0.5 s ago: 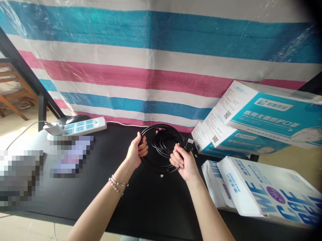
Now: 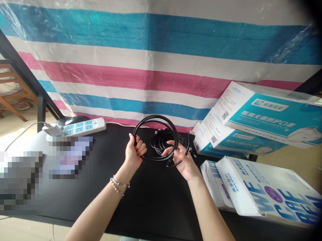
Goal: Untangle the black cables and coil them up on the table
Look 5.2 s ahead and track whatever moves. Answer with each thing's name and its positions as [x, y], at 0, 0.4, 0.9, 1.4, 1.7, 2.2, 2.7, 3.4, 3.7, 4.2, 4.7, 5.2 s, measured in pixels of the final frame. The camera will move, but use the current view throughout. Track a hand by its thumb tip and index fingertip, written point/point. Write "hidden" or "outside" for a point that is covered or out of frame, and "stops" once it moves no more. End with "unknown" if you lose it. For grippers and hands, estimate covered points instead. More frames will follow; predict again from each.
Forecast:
thick black HDMI cable: [157, 139] [162, 140] [158, 152] [158, 155] [159, 152] [160, 144] [168, 137] [161, 139] [161, 137] [162, 140] [156, 137] [153, 136]
left hand: [131, 131]/[136, 142] [140, 136]/[143, 145] [144, 135]/[146, 136] [147, 140]/[148, 138] [143, 138]/[143, 137] [145, 138]/[138, 132] [155, 148]/[155, 143] [167, 156]/[162, 154] [160, 151]/[159, 153] [147, 136]/[151, 141] [138, 134]/[143, 138] [137, 132]/[138, 139]
right hand: [174, 151]/[169, 143] [174, 145]/[174, 158] [170, 146]/[175, 159] [166, 149]/[169, 154] [172, 150]/[169, 145] [170, 150]/[173, 150] [172, 153]/[177, 151] [154, 161]/[158, 148] [153, 163]/[158, 146] [158, 158]/[157, 151] [155, 160]/[150, 156] [156, 158]/[151, 153]

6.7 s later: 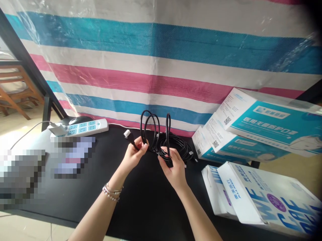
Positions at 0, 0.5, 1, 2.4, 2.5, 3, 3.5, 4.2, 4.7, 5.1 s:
thick black HDMI cable: [153, 136] [152, 141] [148, 142] [151, 144] [152, 143] [148, 141] [148, 137] [154, 139] [148, 143] [153, 141]
left hand: [148, 144]/[147, 147] [153, 149]/[151, 150] [147, 143]/[147, 137] [138, 136]/[144, 136] [138, 135]/[143, 136] [129, 131]/[134, 136] [137, 134]/[138, 142] [141, 138]/[143, 144] [149, 143]/[153, 142] [145, 139]/[149, 135]
right hand: [162, 157]/[161, 149] [160, 158]/[156, 156] [161, 156]/[159, 153] [161, 161]/[153, 156] [162, 161]/[153, 155] [166, 158]/[160, 153] [165, 156]/[160, 152] [161, 159]/[154, 155] [156, 163]/[149, 156] [159, 159]/[153, 158]

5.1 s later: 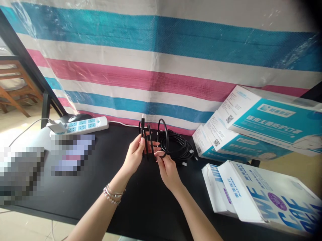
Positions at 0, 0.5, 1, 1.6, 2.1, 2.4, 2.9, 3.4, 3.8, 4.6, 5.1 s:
thick black HDMI cable: [153, 139] [156, 136] [154, 140] [153, 141] [158, 137] [159, 137] [154, 140] [157, 139] [162, 137] [163, 136] [157, 137]
left hand: [145, 137]/[149, 133] [137, 133]/[143, 129] [146, 137]/[150, 130] [149, 139]/[151, 131] [141, 136]/[146, 128] [141, 136]/[148, 129] [148, 141]/[155, 136] [145, 138]/[150, 130] [140, 135]/[145, 127] [136, 134]/[142, 126] [140, 135]/[146, 129]
right hand: [160, 157]/[153, 156] [166, 154]/[160, 153] [159, 158]/[154, 158] [156, 159]/[150, 158] [165, 156]/[160, 153] [165, 156]/[160, 154] [156, 161]/[149, 160] [163, 157]/[156, 155] [170, 155]/[165, 153] [174, 154]/[170, 150] [168, 156]/[162, 154]

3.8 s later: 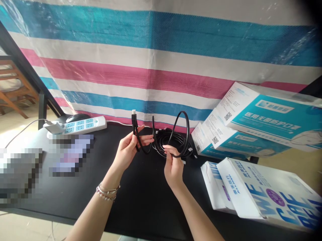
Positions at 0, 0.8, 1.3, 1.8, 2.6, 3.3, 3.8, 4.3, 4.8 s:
thick black HDMI cable: [160, 135] [161, 135] [155, 135] [148, 139] [143, 136] [146, 139] [140, 135] [151, 140] [157, 142]
left hand: [137, 134]/[143, 126] [134, 133]/[140, 125] [137, 134]/[144, 127] [144, 138]/[150, 132] [137, 134]/[143, 133] [141, 143]/[136, 149] [132, 137]/[124, 151] [138, 139]/[131, 153] [143, 140]/[138, 152]
right hand: [169, 153]/[164, 151] [173, 152]/[168, 149] [166, 155]/[160, 153] [155, 158]/[150, 156] [155, 158]/[151, 158] [152, 161]/[147, 158] [155, 158]/[160, 151] [156, 159]/[153, 153] [165, 155]/[169, 158]

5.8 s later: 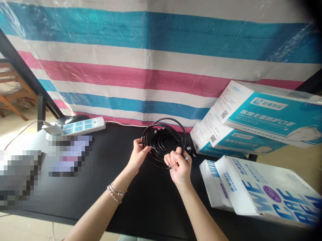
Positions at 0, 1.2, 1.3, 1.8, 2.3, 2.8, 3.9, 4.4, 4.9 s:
thick black HDMI cable: [165, 143] [162, 141] [162, 141] [152, 143] [152, 150] [165, 138] [156, 153] [155, 150] [157, 153]
left hand: [151, 146]/[144, 142] [149, 141]/[149, 142] [151, 142]/[151, 146] [137, 135]/[136, 145] [147, 140]/[139, 145] [154, 146]/[152, 136] [144, 138]/[144, 138] [140, 141]/[143, 132] [146, 145]/[151, 139]
right hand: [172, 151]/[180, 164] [175, 151]/[180, 159] [174, 150]/[179, 158] [172, 146]/[169, 146] [168, 146]/[177, 159] [176, 148]/[180, 162] [182, 142]/[176, 145] [165, 153]/[171, 135] [170, 150]/[173, 138]

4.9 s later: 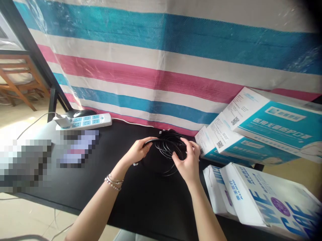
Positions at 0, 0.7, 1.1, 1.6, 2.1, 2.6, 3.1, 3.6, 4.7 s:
thick black HDMI cable: [163, 154] [163, 156] [163, 157] [160, 156] [166, 148] [159, 147] [153, 143] [157, 147] [162, 151]
left hand: [153, 144]/[157, 140] [158, 149]/[160, 146] [159, 144]/[155, 150] [155, 142]/[153, 138] [155, 146]/[156, 146] [150, 140]/[150, 140] [143, 136]/[144, 136] [148, 138]/[147, 136] [150, 143]/[150, 141]
right hand: [176, 151]/[180, 140] [177, 150]/[180, 159] [172, 151]/[176, 156] [171, 152]/[172, 155] [177, 147]/[177, 149] [172, 150]/[173, 149] [175, 147]/[171, 142] [169, 149]/[171, 143] [175, 149]/[177, 144]

